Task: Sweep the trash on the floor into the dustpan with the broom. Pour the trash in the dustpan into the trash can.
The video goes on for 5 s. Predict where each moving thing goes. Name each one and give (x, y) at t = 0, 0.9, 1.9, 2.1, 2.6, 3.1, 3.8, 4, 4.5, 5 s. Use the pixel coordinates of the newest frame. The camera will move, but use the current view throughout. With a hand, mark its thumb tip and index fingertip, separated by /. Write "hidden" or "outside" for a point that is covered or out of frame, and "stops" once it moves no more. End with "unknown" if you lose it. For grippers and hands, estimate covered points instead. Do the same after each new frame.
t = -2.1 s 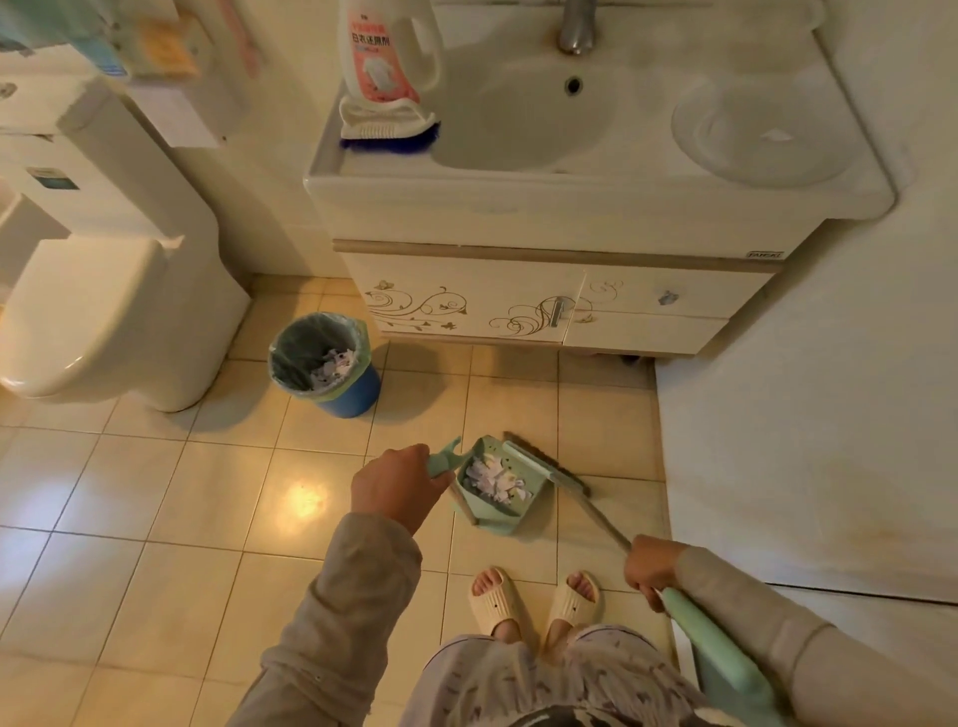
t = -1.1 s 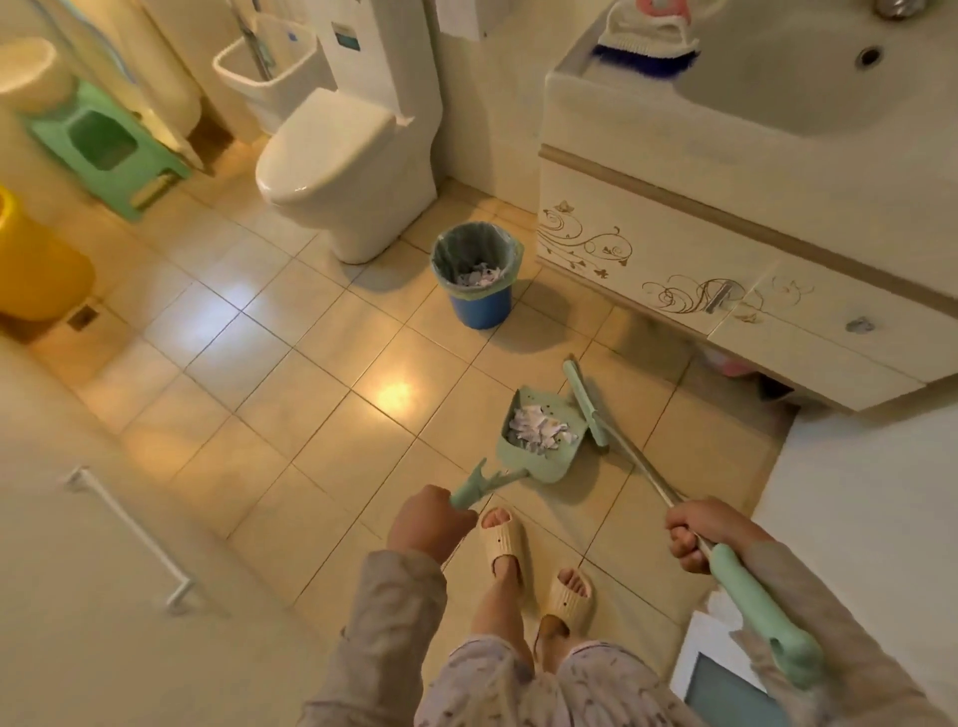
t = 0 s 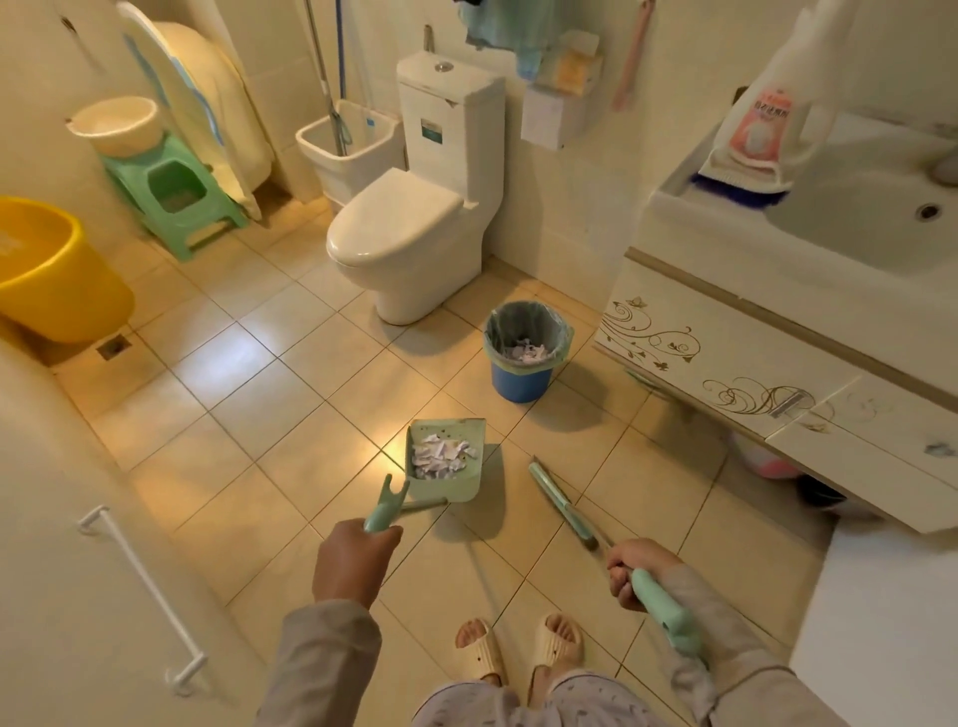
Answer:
mint green broom: (602, 540) (583, 497) (588, 491) (589, 489) (587, 493) (581, 490) (577, 494) (573, 486) stops
mint green long-handled dustpan: (445, 462) (443, 341) (539, 319) (541, 318) (527, 299) (533, 317) (509, 295) (530, 313) (526, 300) (533, 316)
pile of white paper scraps: (442, 456) (441, 335) (543, 331) (545, 332) (539, 313) (530, 332) (506, 318) (523, 332) (528, 334) hidden
left hand: (395, 523)/(383, 536) (405, 443)/(399, 457) (444, 523)/(448, 507) (453, 517)/(454, 503) (450, 444)/(444, 438) (419, 481)/(420, 467) (426, 440)/(425, 424) (432, 459)/(432, 443) (450, 394)/(438, 385) (437, 456)/(434, 440)
right hand: (615, 571)/(617, 568) (583, 540)/(590, 542) (589, 525)/(603, 527) (593, 523)/(606, 527) (589, 523)/(603, 527) (585, 526)/(599, 529) (579, 531)/(594, 533) (572, 521)/(588, 520) (576, 513)/(588, 510) (568, 518)/(582, 518)

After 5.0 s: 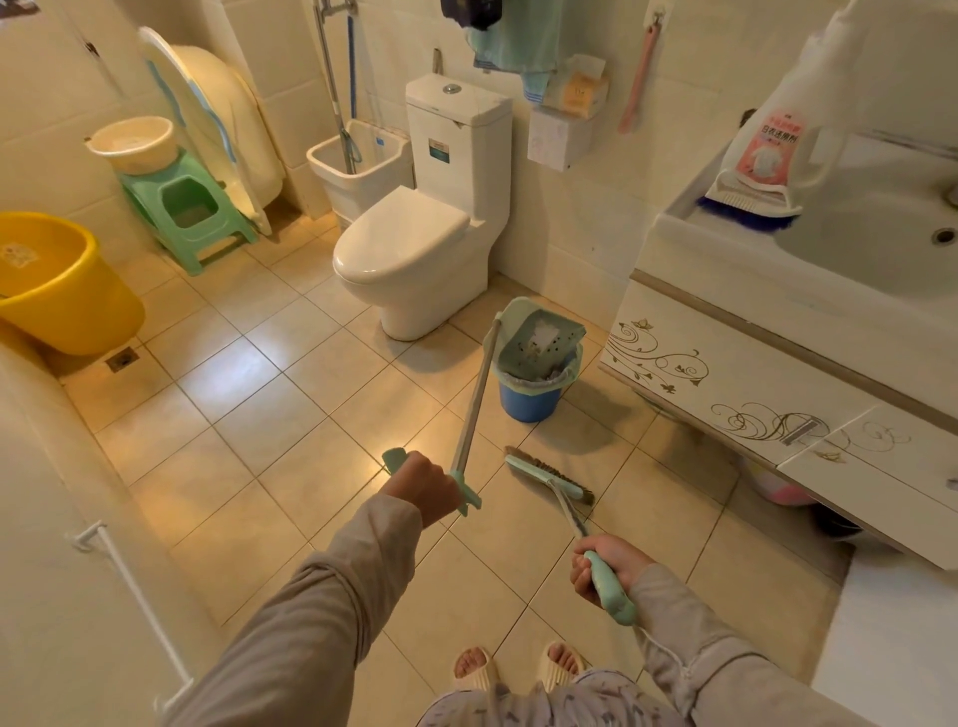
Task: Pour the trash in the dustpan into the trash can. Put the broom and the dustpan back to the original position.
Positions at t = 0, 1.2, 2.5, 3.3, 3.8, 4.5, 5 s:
mint green broom: (573, 517) (562, 519) (480, 472) (422, 390) (324, 357) (222, 323) (146, 221)
mint green long-handled dustpan: (534, 342) (522, 336) (367, 493) (324, 437) (191, 395) (66, 315) (67, 257)
left hand: (433, 486)/(430, 469) (412, 507)/(408, 490) (328, 485)/(314, 504) (254, 478)/(253, 504) (143, 456)/(131, 480) outside outside
right hand: (569, 554)/(583, 556) (563, 554)/(576, 554) (472, 494)/(472, 498) (438, 397)/(433, 386) (340, 368)/(334, 362) (236, 334)/(225, 327) (157, 232)/(150, 221)

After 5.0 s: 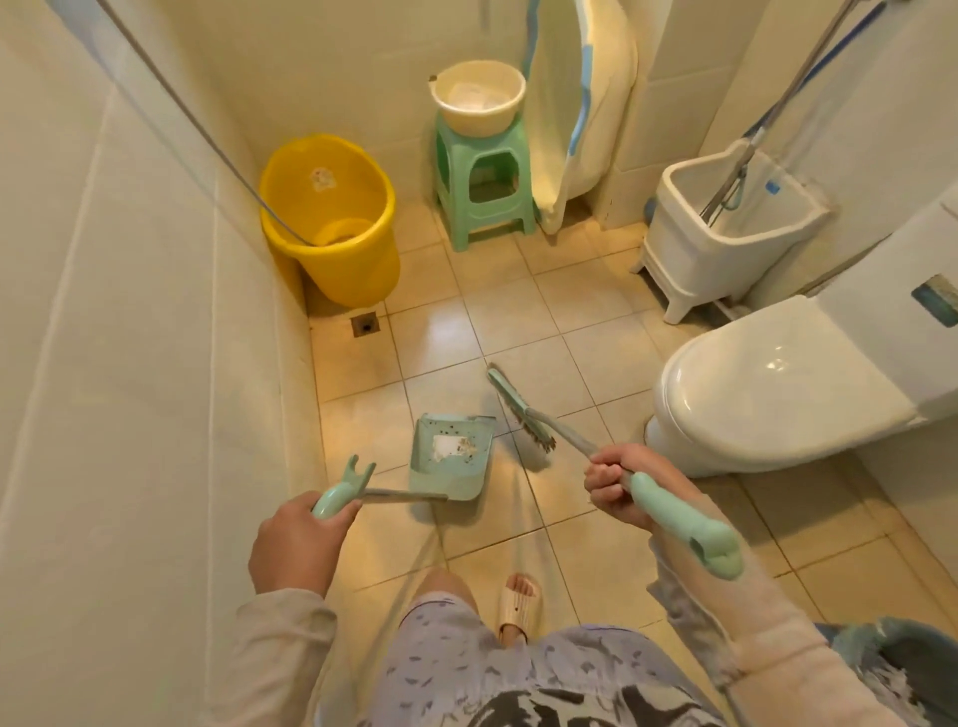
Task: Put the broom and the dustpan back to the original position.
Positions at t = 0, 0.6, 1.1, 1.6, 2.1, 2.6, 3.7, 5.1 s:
mint green broom: (578, 442) (547, 314) (596, 247) (646, 166) (632, 144) (697, 81) (823, 79) (929, 114)
mint green long-handled dustpan: (451, 457) (445, 263) (539, 198) (591, 149) (623, 119) (675, 135) (773, 130) (855, 133)
left hand: (354, 496)/(338, 528) (385, 263)/(372, 268) (483, 180)/(469, 184) (554, 124)/(539, 127) (629, 93)/(623, 95) (719, 106)/(728, 107) (872, 98)/(870, 113) (956, 92)/(949, 108)
right hand: (586, 464)/(592, 458) (549, 338)/(558, 323) (595, 262)/(601, 246) (639, 183)/(648, 168) (626, 157)/(636, 141) (689, 93)/(710, 77) (863, 80)/(868, 64) outside

